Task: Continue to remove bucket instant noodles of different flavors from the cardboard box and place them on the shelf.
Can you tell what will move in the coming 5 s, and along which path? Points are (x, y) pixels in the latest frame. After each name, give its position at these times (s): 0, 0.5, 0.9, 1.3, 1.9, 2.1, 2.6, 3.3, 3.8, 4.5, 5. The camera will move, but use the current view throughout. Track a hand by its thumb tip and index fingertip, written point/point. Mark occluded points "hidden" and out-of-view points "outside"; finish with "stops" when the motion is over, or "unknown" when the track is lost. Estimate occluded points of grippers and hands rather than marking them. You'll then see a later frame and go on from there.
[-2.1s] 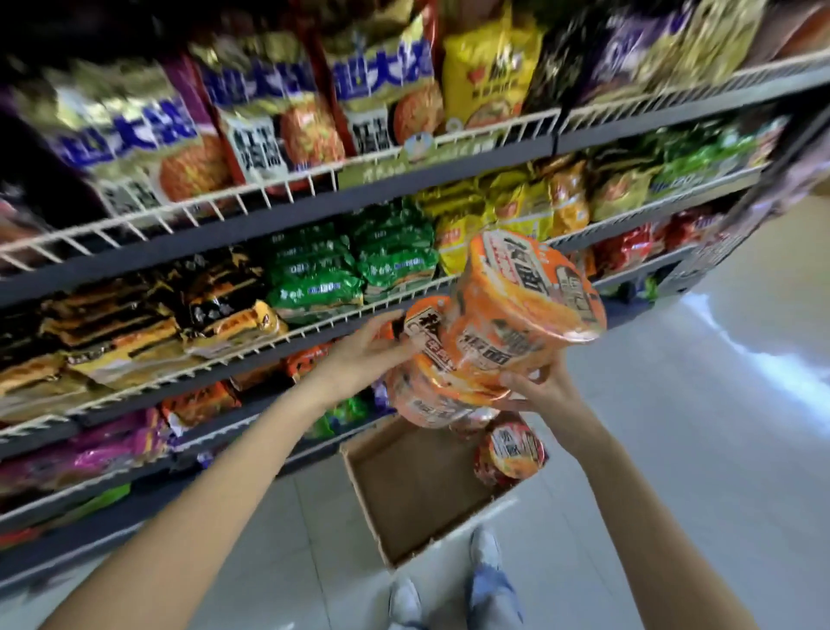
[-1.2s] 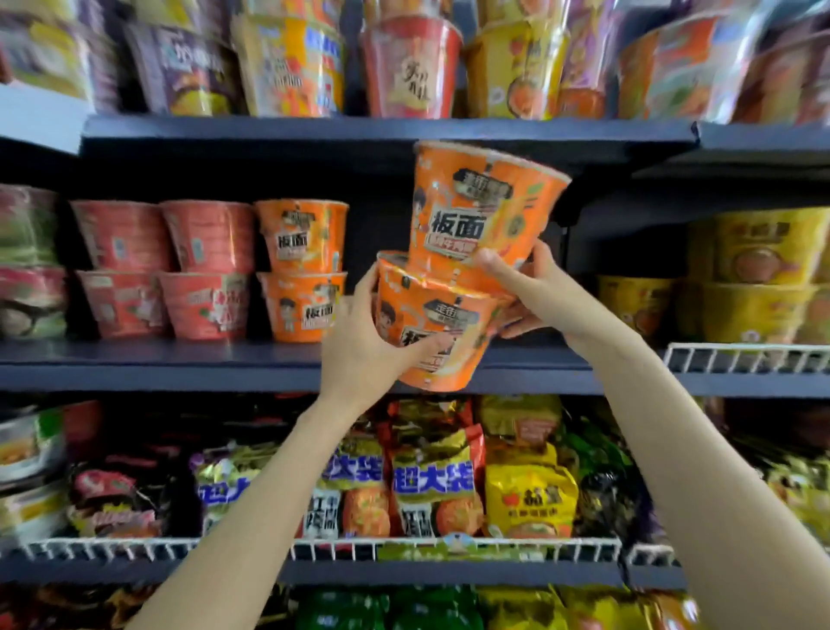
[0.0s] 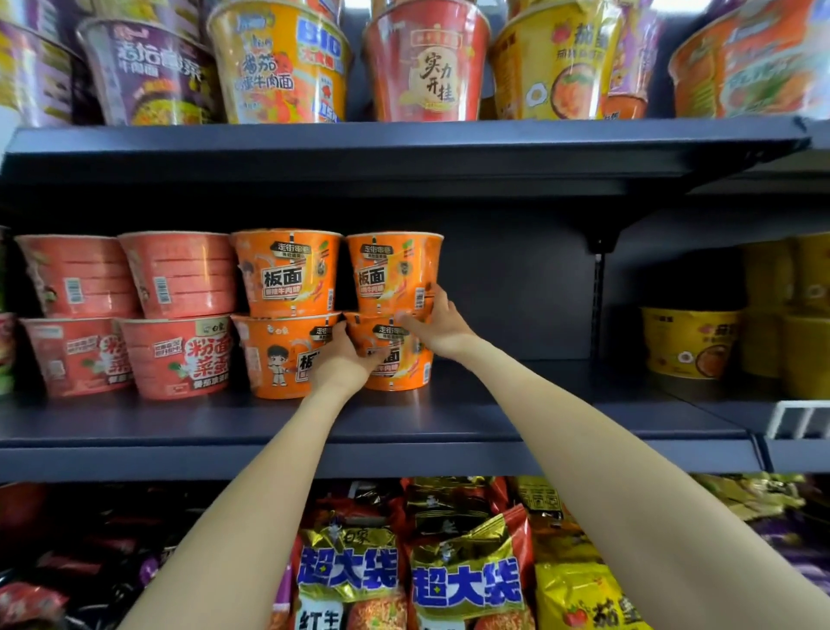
red instant noodle bucket: hidden hidden outside outside outside outside outside outside outside outside (726, 241)
red instant noodle bucket: outside outside outside outside outside outside outside outside outside outside (697, 370)
left hand: (389, 344)/(346, 320) (417, 412)/(418, 408) outside outside outside outside outside outside outside outside (715, 404)/(611, 323)
right hand: (392, 312)/(429, 282) (495, 418)/(494, 390) outside outside outside outside outside outside outside outside (756, 269)/(771, 257)

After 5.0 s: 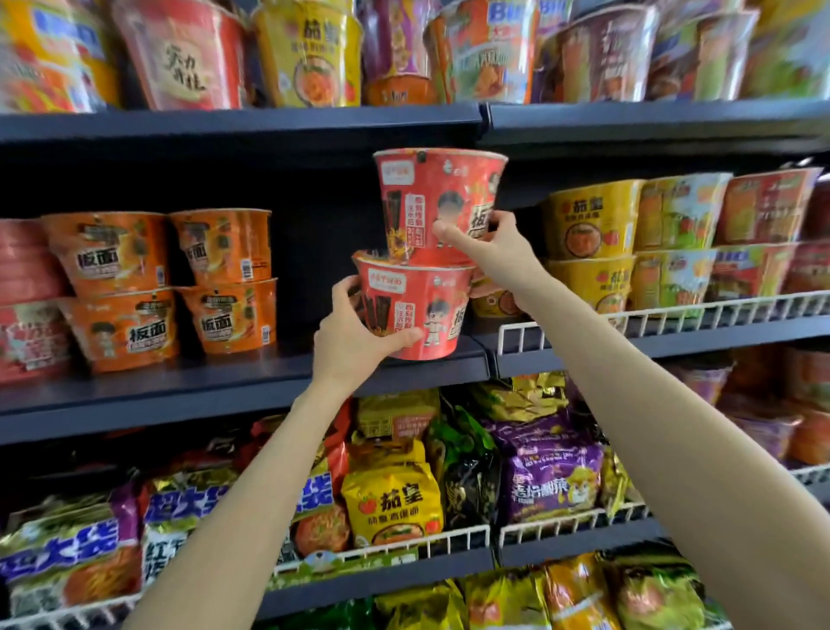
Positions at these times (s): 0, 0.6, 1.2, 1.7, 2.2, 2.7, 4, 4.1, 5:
red instant noodle bucket: (438, 205) (410, 230) stops
red instant noodle bucket: outside outside outside outside outside outside outside outside (448, 548)
left hand: (421, 330)/(361, 276) (420, 311)/(367, 287) (407, 292)/(398, 280) outside outside outside outside outside outside/(299, 604)
right hand: (438, 227)/(485, 216) (410, 253)/(440, 239) (449, 277)/(445, 254) outside outside outside outside outside outside/(474, 521)

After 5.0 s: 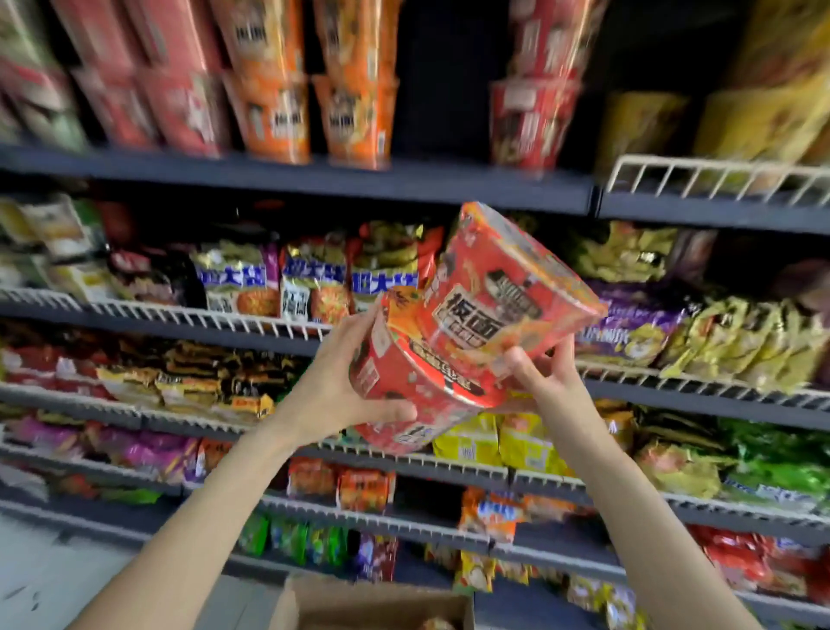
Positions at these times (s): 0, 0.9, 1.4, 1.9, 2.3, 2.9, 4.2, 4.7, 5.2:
red instant noodle bucket: (506, 292) (443, 24) (464, 24) stops
red instant noodle bucket: (418, 383) (434, 121) (442, 116) stops
red instant noodle bucket: hidden hidden hidden (434, 570) (434, 570) (426, 624) (407, 601) (446, 509) (512, 353)
red instant noodle bucket: hidden hidden hidden outside outside outside outside (389, 558) (422, 415)
left hand: (422, 411)/(390, 298) (434, 97)/(408, 82) (415, 85)/(410, 70) (418, 416)/(424, 413) outside outside outside (383, 553)/(378, 522) (432, 448)/(405, 349)
right hand: (499, 347)/(531, 304) (439, 62)/(495, 37) (458, 104)/(465, 74) (472, 452)/(464, 447) outside outside/(438, 626) (442, 615)/(445, 594) (437, 611)/(467, 543) (501, 415)/(557, 368)

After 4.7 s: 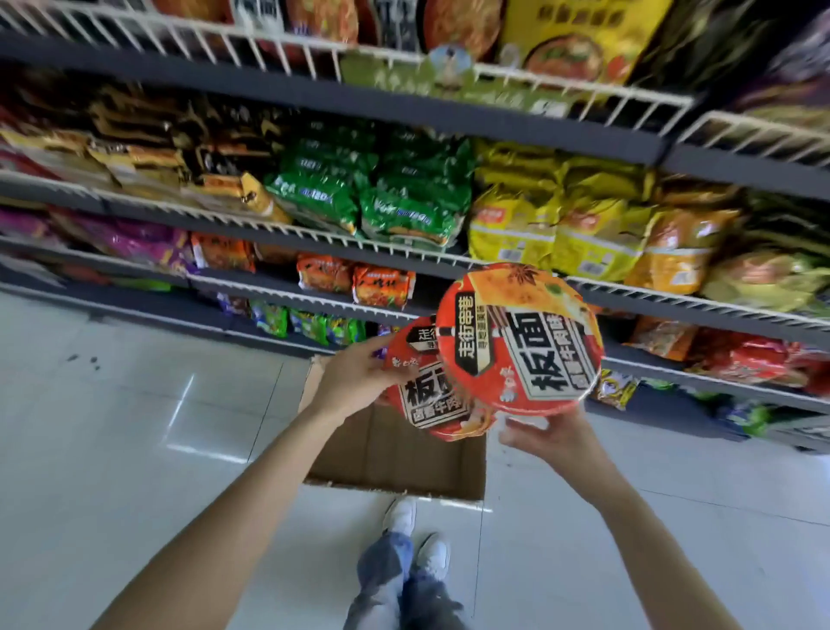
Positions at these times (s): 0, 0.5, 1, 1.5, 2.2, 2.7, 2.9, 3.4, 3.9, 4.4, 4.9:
red instant noodle bucket: (519, 340) outside hidden hidden hidden hidden hidden hidden hidden hidden hidden
red instant noodle bucket: (431, 381) (567, 202) hidden outside outside stops
left hand: (423, 376)/(415, 341) (603, 281)/(520, 42) unknown
right hand: (493, 441)/(522, 366) (701, 210)/outside unknown

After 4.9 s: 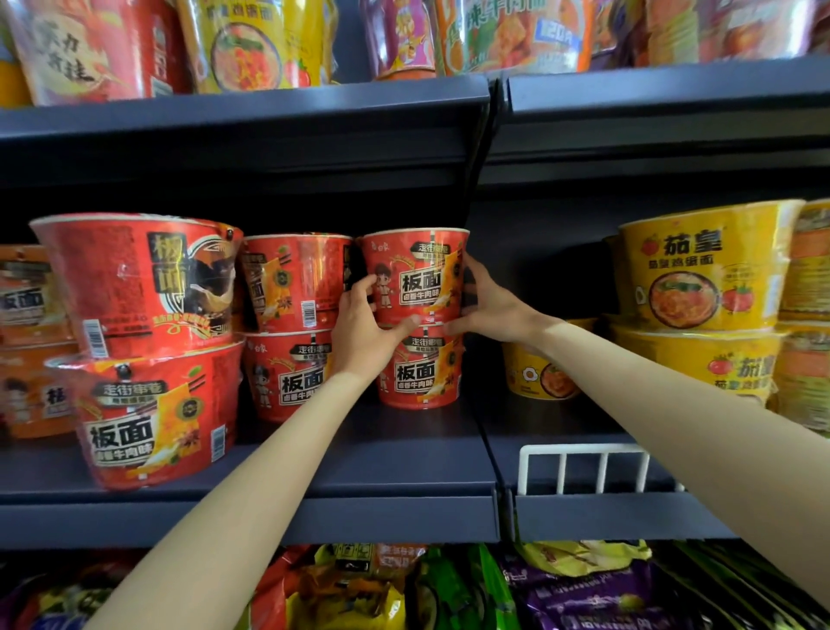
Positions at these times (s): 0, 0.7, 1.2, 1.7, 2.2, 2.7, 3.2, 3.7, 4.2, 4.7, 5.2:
red instant noodle bucket: (415, 275) (414, 275) (346, 278) stops
red instant noodle bucket: (421, 368) (419, 362) (427, 340) stops
red instant noodle bucket: (143, 283) (143, 283) (143, 283) (142, 278) (379, 251) (418, 272) (418, 265) (413, 271) (422, 268) (421, 265) (431, 266)
red instant noodle bucket: (152, 413) (152, 413) (152, 413) (143, 429) (382, 400) (422, 398) stops
left hand: (420, 314)/(374, 272) (409, 312)/(374, 275) (110, 373)/(131, 341) (97, 423)/(76, 324) (367, 398)/(320, 309) (372, 339)/(328, 290) (349, 299)/(331, 259) (390, 319)/(340, 261) (383, 322)/(343, 268) (366, 318)/(353, 279) (180, 378)/(192, 348)
right hand: (436, 333)/(462, 252) (437, 344)/(452, 264) (276, 370)/(263, 327) (104, 387)/(214, 293) (398, 351)/(446, 277) (461, 309)/(503, 248) (472, 248)/(480, 257) (455, 298)/(483, 253) (450, 326)/(488, 252) (440, 324)/(482, 272) (262, 405)/(259, 370)

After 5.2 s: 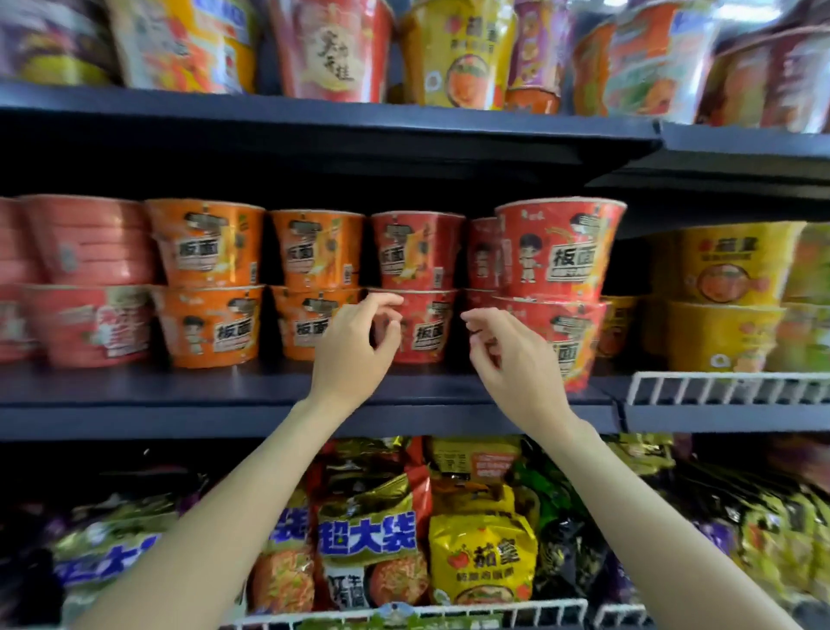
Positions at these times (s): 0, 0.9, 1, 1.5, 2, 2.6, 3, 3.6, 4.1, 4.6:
orange instant noodle bucket: (309, 321) (309, 321) (309, 321) (309, 321) (309, 321) (309, 321) (309, 321) (309, 321) (314, 328) (311, 339)
red instant noodle bucket: (421, 326) (401, 327) (400, 330) (402, 339) (406, 340) (406, 340) (408, 338) (398, 340) stops
left hand: (397, 317)/(402, 296) (401, 313)/(380, 276) (396, 319)/(382, 274) (391, 315)/(378, 290) (372, 245)/(375, 235) (391, 268)/(363, 229) (385, 286)/(369, 263) (323, 285)/(326, 264) (285, 320)/(268, 267) (253, 335)/(257, 276)
right hand: (473, 336)/(464, 313) (398, 313)/(433, 277) (401, 320)/(436, 278) (424, 344)/(454, 294) (416, 279)/(450, 234) (442, 267)/(467, 231) (408, 344)/(473, 298) (416, 323)/(428, 289) (282, 309)/(338, 270) (314, 333)/(330, 278)

